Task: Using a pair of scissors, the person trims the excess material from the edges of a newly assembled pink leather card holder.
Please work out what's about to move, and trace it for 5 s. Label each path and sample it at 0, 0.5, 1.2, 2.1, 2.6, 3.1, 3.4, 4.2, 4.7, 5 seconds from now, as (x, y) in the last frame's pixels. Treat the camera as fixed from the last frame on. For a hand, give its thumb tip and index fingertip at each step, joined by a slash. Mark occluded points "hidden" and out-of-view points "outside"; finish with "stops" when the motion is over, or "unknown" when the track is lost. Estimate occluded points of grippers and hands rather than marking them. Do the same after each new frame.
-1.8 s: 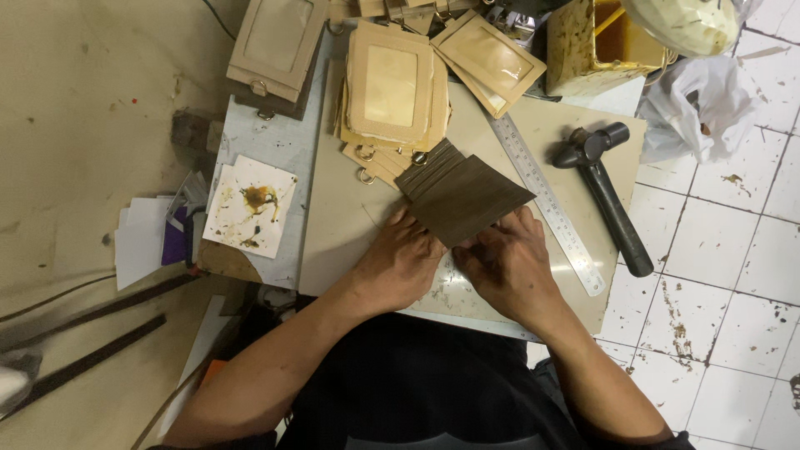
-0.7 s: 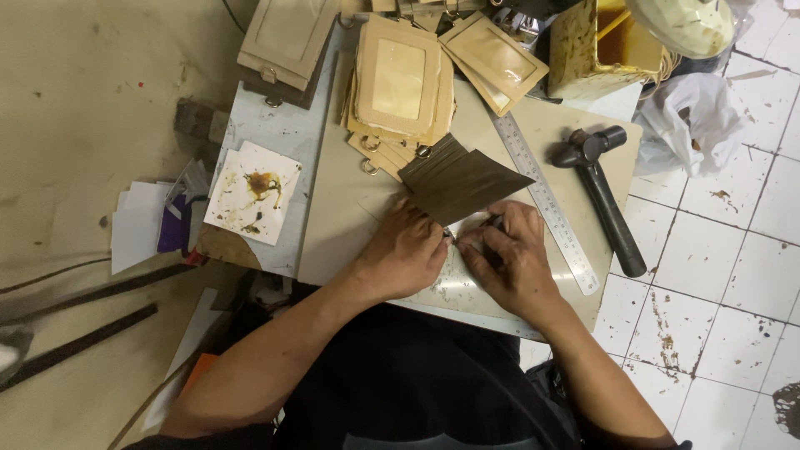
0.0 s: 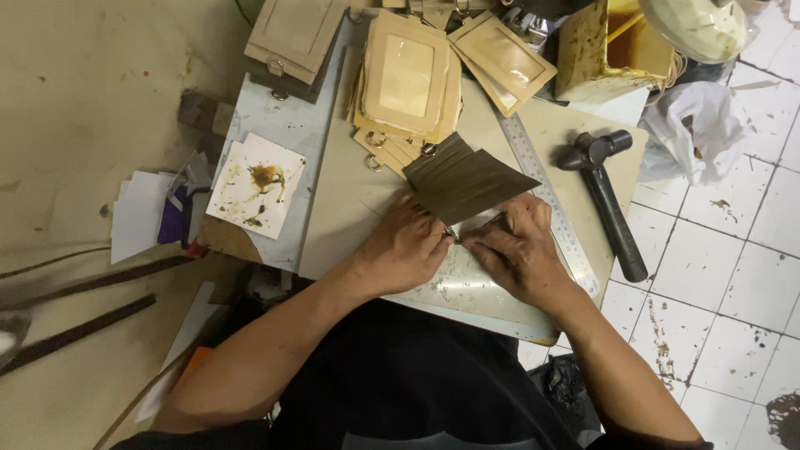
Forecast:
dark brown leather card holder: (465, 183) (463, 183) (458, 182) (458, 181) (455, 177) (458, 175) (457, 173) (464, 193) (450, 173) (455, 156)
left hand: (448, 242)/(440, 238) (453, 238)/(439, 237) (443, 242)/(438, 227) (456, 238)/(455, 217) (455, 239)/(457, 219) (461, 233)/(456, 222) (469, 229)/(455, 229) (447, 236)/(443, 233) (435, 245)/(461, 184) (441, 211)/(461, 197)
right hand: (469, 246)/(463, 239) (465, 245)/(460, 236) (466, 255)/(464, 238) (462, 238)/(460, 229) (477, 229)/(475, 220) (483, 222)/(487, 216) (494, 221)/(491, 213) (507, 220)/(496, 190) (500, 215)/(489, 163) (494, 218)/(494, 159)

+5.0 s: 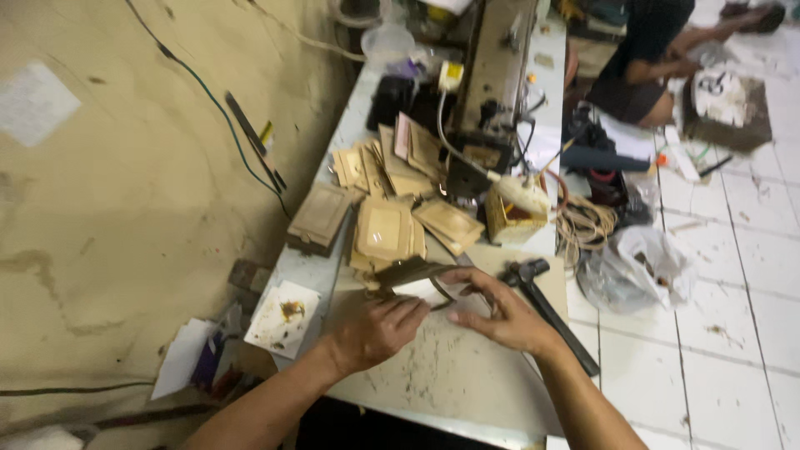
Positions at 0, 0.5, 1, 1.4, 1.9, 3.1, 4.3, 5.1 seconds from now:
dark brown leather card holder: (419, 279) (466, 309) (470, 318) (468, 319) (462, 319) (451, 322) (445, 356) (444, 334)
left hand: (416, 319)/(428, 306) (446, 303)/(437, 257) (452, 302)/(441, 275) (452, 296)/(445, 278) (467, 322)/(472, 303) (456, 331)/(450, 317) (451, 359)/(448, 332) (448, 336)/(437, 324)
right hand: (449, 316)/(442, 278) (499, 291)/(495, 287) (502, 294)/(498, 292) (499, 300)/(496, 295) (494, 306)/(477, 311) (479, 331)/(471, 313) (473, 363)/(484, 336) (487, 336)/(495, 304)

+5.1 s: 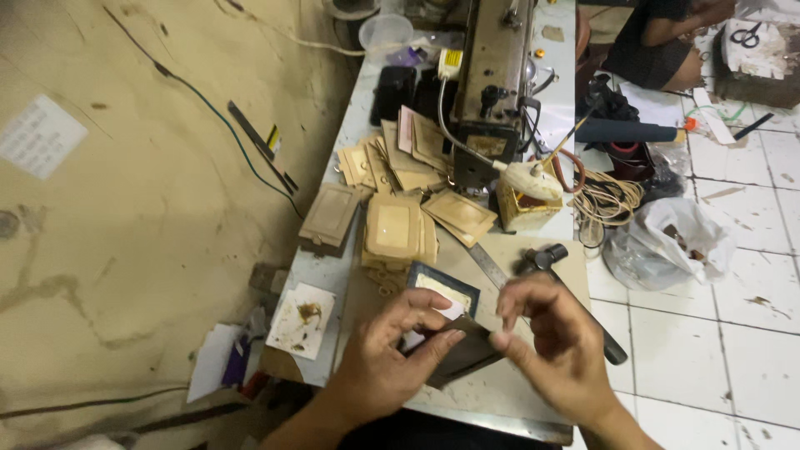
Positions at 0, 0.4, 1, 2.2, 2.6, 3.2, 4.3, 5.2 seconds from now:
dark brown leather card holder: (452, 335) (461, 348) (472, 347) (478, 351) (476, 339) (473, 338) (467, 336) (477, 323)
left hand: (456, 337)/(444, 325) (462, 331)/(468, 300) (466, 325)/(465, 316) (468, 321)/(465, 307) (470, 313)/(468, 307) (465, 305)/(466, 299) (453, 298)/(460, 296) (454, 300)/(455, 272)
right hand: (497, 335)/(504, 302) (480, 328)/(474, 317) (484, 323)/(477, 327) (484, 316)/(478, 319) (487, 313)/(480, 315) (479, 304)/(479, 307) (489, 296)/(488, 297) (500, 296)/(502, 292)

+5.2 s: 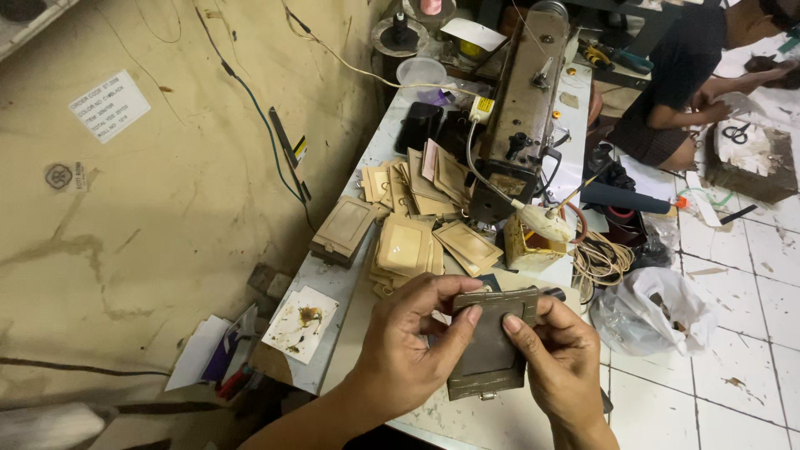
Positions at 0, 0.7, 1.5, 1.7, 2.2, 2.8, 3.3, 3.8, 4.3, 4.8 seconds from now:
dark brown leather card holder: (490, 341) (479, 345) (443, 349) (442, 346) (444, 345) (445, 345) (439, 343) (442, 345) (444, 342) (449, 343)
left hand: (477, 313)/(480, 288) (488, 315)/(486, 285) (443, 391)/(443, 360) (438, 391)/(448, 353) (437, 389)/(448, 344) (437, 387)/(443, 356) (439, 384)/(438, 353) (441, 387)/(447, 353) stops
right hand: (510, 321)/(512, 318) (494, 327)/(497, 326) (457, 393)/(465, 381) (446, 392)/(441, 378) (448, 388)/(451, 383) (458, 386)/(449, 382) (446, 391)/(446, 384) (448, 385)/(454, 383) (450, 388)/(447, 381) (452, 394)/(447, 373)

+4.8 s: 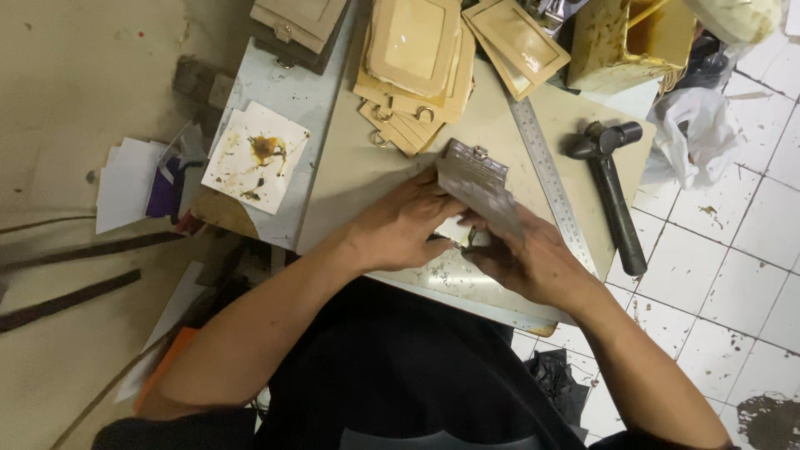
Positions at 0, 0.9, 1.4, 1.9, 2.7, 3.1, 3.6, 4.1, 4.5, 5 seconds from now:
dark brown leather card holder: (475, 194) (484, 187) (493, 191) (492, 187) (493, 188) (495, 183) stops
left hand: (451, 248)/(472, 212) (454, 243)/(465, 205) (457, 237)/(468, 206) (463, 248)/(477, 206) (464, 252)/(470, 210) (465, 251)/(469, 211) (468, 250)/(472, 208) (472, 250)/(474, 206) (472, 248)/(485, 191) (466, 243)/(465, 207)
right hand: (472, 258)/(469, 233) (476, 250)/(469, 240) (472, 240)/(470, 237) (480, 243)/(477, 235) (477, 242)/(477, 242) (478, 238)/(476, 237) (480, 238)/(480, 236) (476, 234)/(478, 228) (479, 228)/(480, 227) (475, 227)/(483, 222)

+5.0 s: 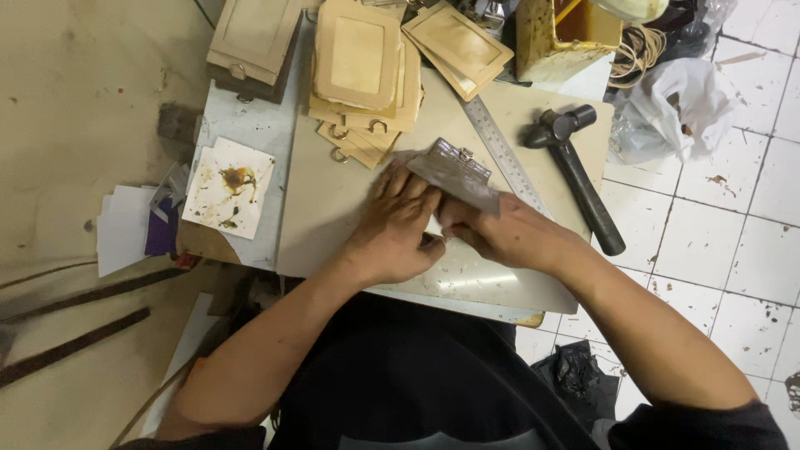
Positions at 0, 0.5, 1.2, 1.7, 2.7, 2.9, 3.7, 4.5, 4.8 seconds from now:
dark brown leather card holder: (452, 184) (454, 181) (527, 250) (542, 288) (525, 180) (526, 192) (543, 190) (506, 209) (490, 201)
left hand: (438, 247)/(434, 212) (430, 235)/(437, 203) (473, 211)/(477, 182) (512, 231)/(516, 211) (502, 172)/(499, 131) (496, 184)/(486, 137) (495, 166)/(512, 117) (481, 185)/(470, 112) (456, 186)/(432, 92)
right hand: (440, 230)/(449, 225) (466, 219)/(456, 214) (564, 224)/(542, 185) (590, 267)/(557, 221) (596, 174)/(605, 145) (617, 165)/(609, 161) (638, 131)/(622, 148) (595, 205)/(595, 200) (585, 242)/(588, 231)

